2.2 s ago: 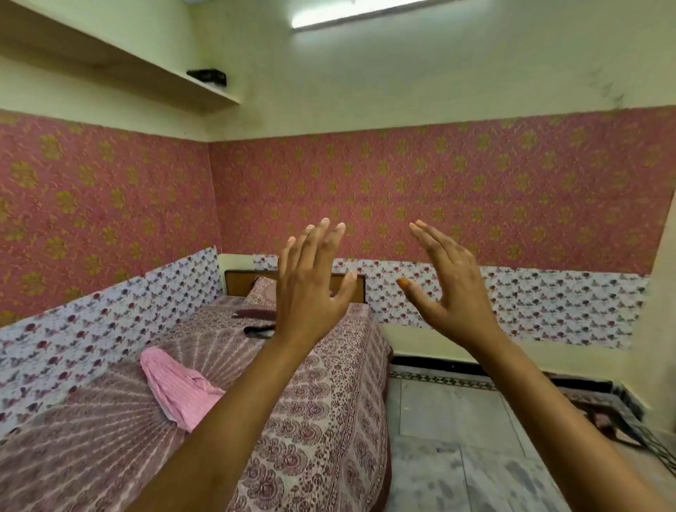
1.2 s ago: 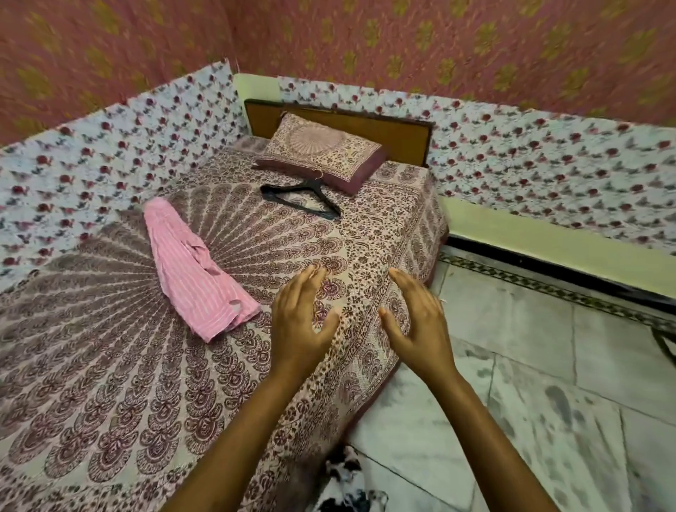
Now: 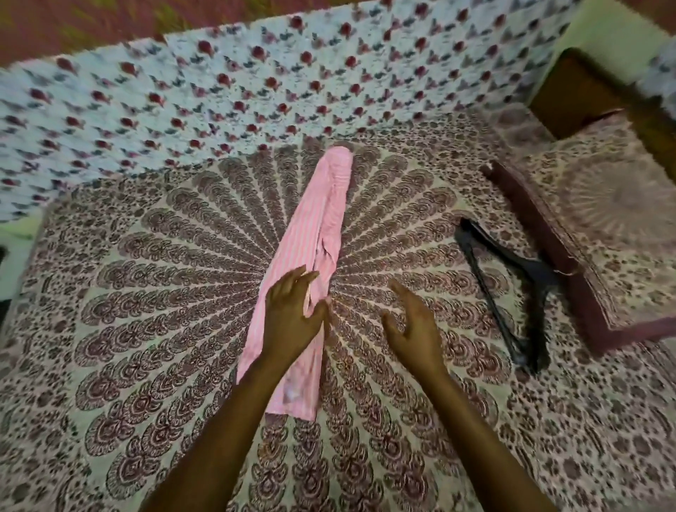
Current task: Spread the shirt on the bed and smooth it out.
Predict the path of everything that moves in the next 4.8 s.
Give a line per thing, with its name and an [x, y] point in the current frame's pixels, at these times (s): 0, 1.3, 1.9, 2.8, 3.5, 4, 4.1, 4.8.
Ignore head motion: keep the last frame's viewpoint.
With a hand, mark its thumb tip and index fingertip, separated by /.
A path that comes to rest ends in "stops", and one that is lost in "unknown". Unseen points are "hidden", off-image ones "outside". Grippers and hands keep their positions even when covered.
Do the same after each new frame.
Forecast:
pink striped shirt: [304, 253] [311, 236] [337, 264] [349, 289] [345, 268] [303, 210] [276, 226] hidden
left hand: [324, 299]/[316, 278] [349, 226]/[353, 220] [328, 204]/[333, 205] [359, 239]/[358, 237] [339, 179]/[336, 170] outside outside unknown
right hand: [382, 303]/[392, 277] [350, 197]/[351, 197] [403, 216]/[403, 223] [421, 239]/[421, 251] [410, 225]/[414, 230] [428, 46]/[424, 53] outside unknown

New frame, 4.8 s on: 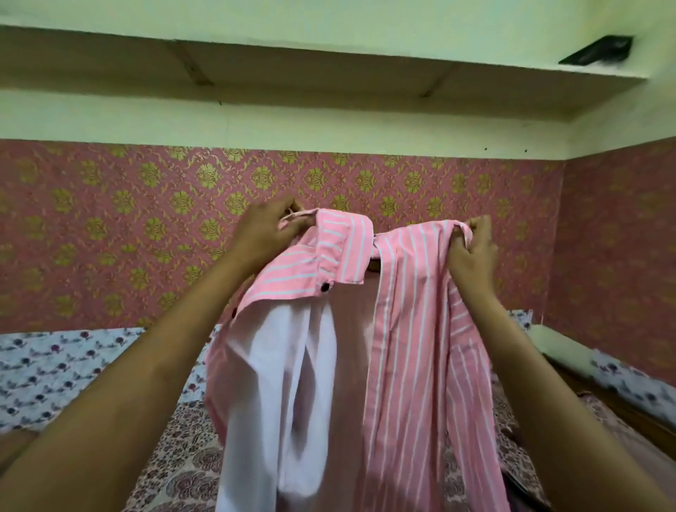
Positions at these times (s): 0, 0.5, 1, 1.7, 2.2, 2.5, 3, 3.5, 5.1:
pink striped shirt: [364, 375] [379, 400] [406, 393] [384, 460] [388, 494] [387, 503] [398, 498] [402, 503] [389, 493]
left hand: [313, 215]/[301, 219] [316, 253]/[308, 253] [361, 289]/[357, 296] [353, 375]/[353, 372] [328, 492]/[321, 487] outside outside outside outside
right hand: [459, 226]/[462, 228] [458, 251]/[456, 254] [452, 288]/[448, 296] [400, 373]/[407, 376] outside/[396, 505] outside outside outside outside

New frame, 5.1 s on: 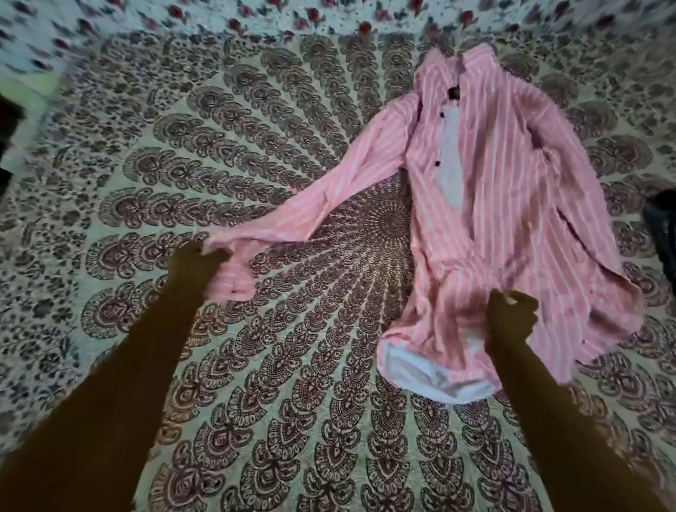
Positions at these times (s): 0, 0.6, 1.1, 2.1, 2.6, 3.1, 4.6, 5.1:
pink striped shirt: [486, 227] [431, 216] [407, 225] [378, 233] [412, 226] [484, 227] [485, 235] [440, 242]
left hand: [219, 240]/[220, 262] [199, 271]/[205, 285] [216, 281]/[212, 278] [168, 285]/[172, 274] [168, 303]/[157, 294] [348, 299]/[345, 290] [316, 315]/[325, 304] [281, 354]/[279, 349]
right hand: [494, 292]/[503, 294] [274, 254]/[265, 258] [238, 290]/[234, 294] [204, 300]/[203, 295] [245, 308]/[236, 307] [432, 296]/[425, 293] [506, 323]/[503, 327] [445, 362]/[447, 356]

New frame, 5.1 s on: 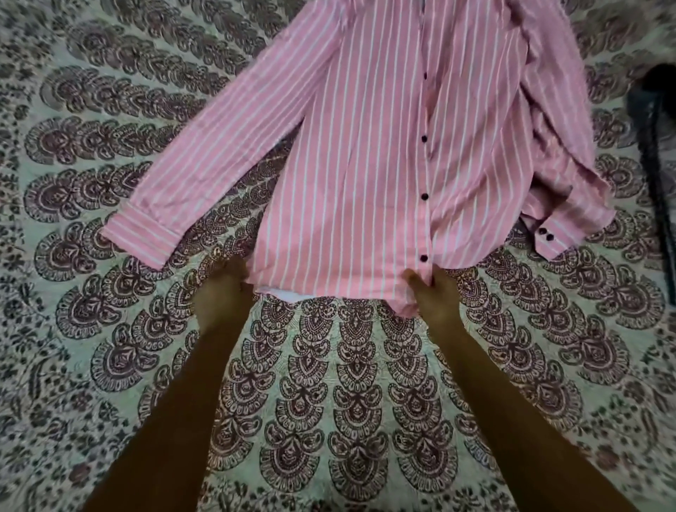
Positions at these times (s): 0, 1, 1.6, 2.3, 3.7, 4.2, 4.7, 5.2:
pink striped shirt: [396, 143] [400, 124] [398, 115] [404, 138] [404, 138] [390, 167] [375, 199] [328, 207]
left hand: [244, 278]/[241, 274] [293, 120]/[300, 115] [325, 5]/[317, 11] [330, 157]/[326, 149] [270, 251]/[257, 252] unknown
right hand: [407, 269]/[410, 265] [417, 126]/[436, 112] [415, 1]/[417, 6] [444, 168]/[448, 164] [411, 265]/[427, 265] [302, 228]/[311, 210] [222, 237]/[228, 230] [139, 274]/[140, 284]

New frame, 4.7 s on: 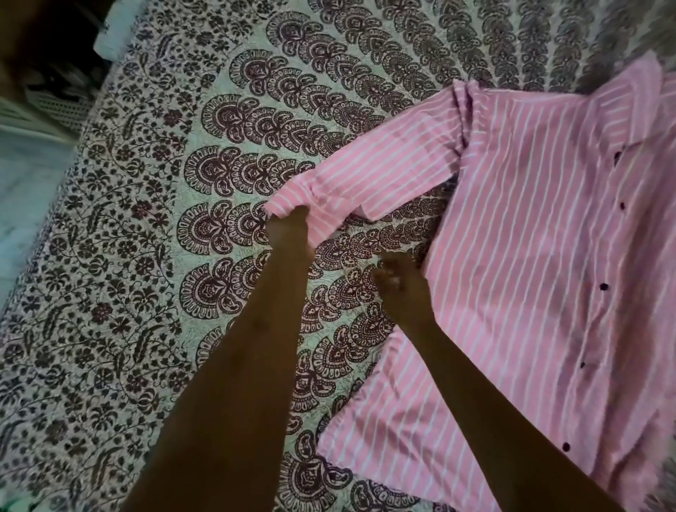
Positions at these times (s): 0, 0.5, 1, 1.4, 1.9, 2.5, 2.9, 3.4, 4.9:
pink striped shirt: [549, 280] [514, 280] [485, 295] [465, 299] [458, 295] [545, 264] [537, 255] [531, 235] [544, 254]
left hand: [309, 208]/[297, 212] [229, 286]/[223, 286] [239, 242]/[236, 242] [170, 253]/[166, 256] [155, 245]/[152, 252] [305, 181]/[304, 173] [384, 130]/[372, 143] [361, 114]/[349, 100] [525, 96]/[519, 87]
right hand: [375, 269]/[378, 261] [282, 280]/[279, 289] [259, 297]/[256, 295] [198, 312]/[198, 313] [199, 292]/[196, 300] [429, 178]/[432, 153] [466, 128]/[470, 120] [480, 92]/[479, 78] [597, 88]/[612, 77]

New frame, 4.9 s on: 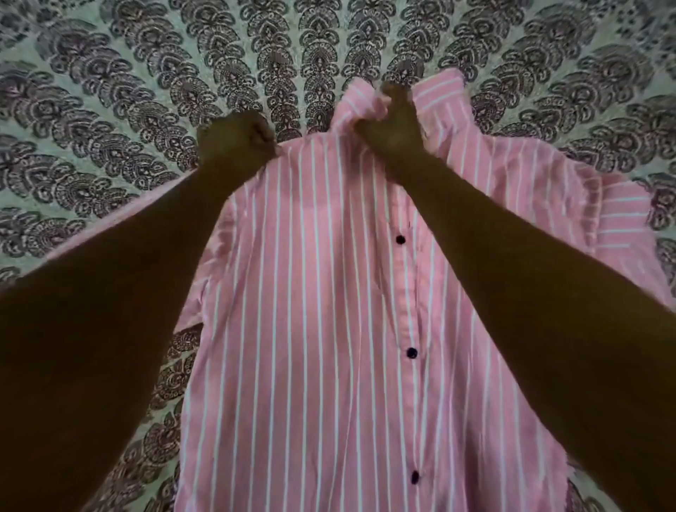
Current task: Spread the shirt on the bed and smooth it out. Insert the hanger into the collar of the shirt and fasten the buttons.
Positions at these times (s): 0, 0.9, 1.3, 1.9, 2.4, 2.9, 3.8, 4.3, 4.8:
pink striped shirt: [364, 338] [362, 422] [349, 447] [345, 475] [370, 482] [411, 508] outside outside outside
left hand: [280, 148]/[270, 138] outside outside outside outside outside outside outside outside
right hand: [351, 121]/[370, 100] outside outside outside outside outside outside outside outside

